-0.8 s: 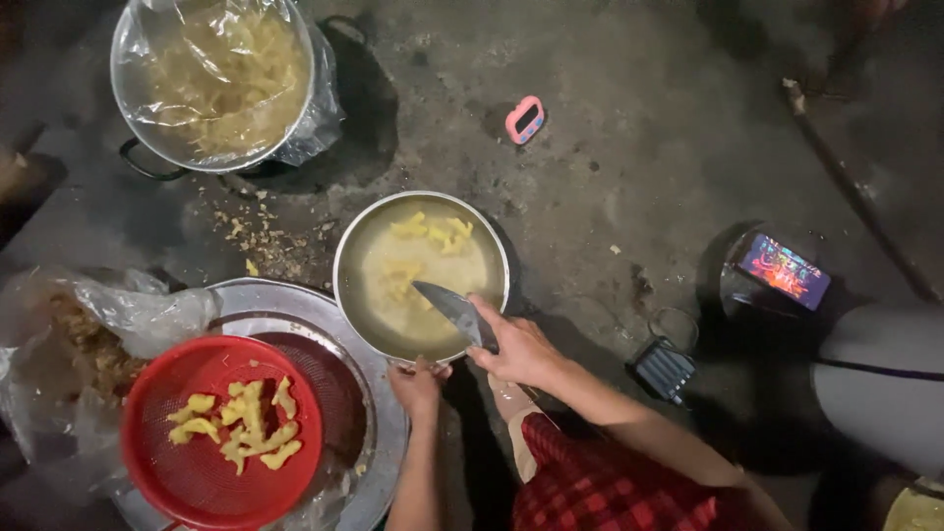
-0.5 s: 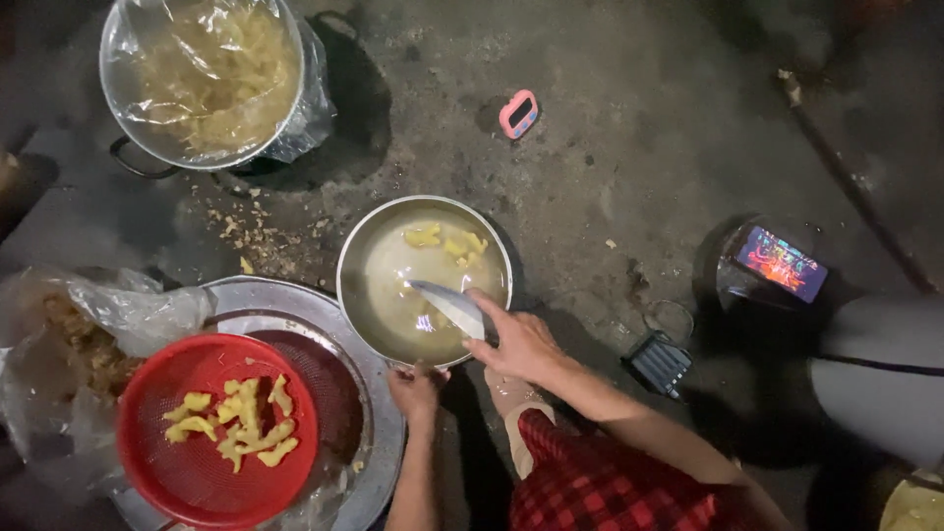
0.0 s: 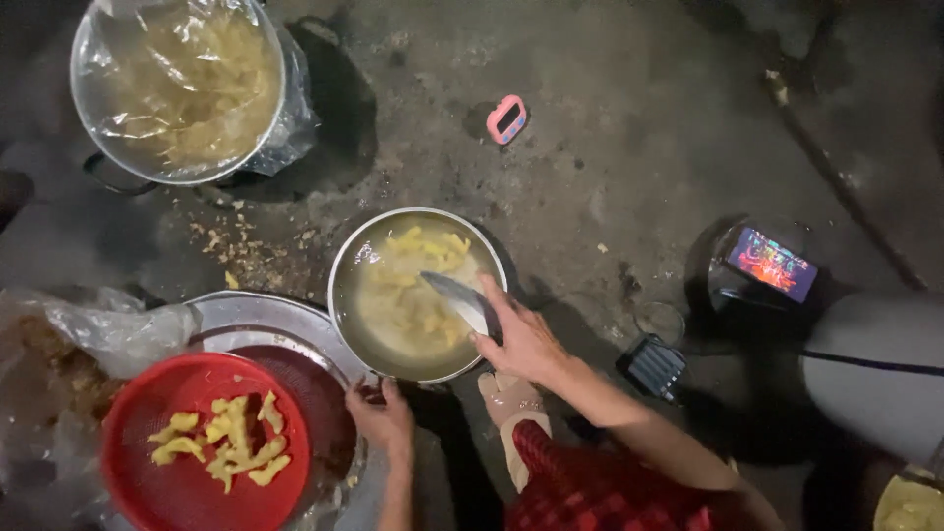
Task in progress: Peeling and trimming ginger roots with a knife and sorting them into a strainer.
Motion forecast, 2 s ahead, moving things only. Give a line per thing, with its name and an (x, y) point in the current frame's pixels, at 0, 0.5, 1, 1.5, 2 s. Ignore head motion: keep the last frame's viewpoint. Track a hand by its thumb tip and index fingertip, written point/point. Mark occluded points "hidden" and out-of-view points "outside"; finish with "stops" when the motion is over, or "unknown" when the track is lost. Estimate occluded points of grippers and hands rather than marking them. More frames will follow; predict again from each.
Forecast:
kitchen knife: (472, 307) (488, 324) (470, 325) (480, 366) (482, 344)
peeled ginger piece: hidden hidden hidden (410, 327) (385, 341)
left hand: (386, 382)/(367, 378) (412, 331)/(399, 311) (398, 303)/(399, 286) (406, 327)/(400, 309) (385, 348)/(397, 337)
right hand: (475, 337)/(475, 276) (467, 316)/(477, 315) (454, 318)/(456, 311) (431, 338)/(423, 298) (442, 321)/(429, 302)

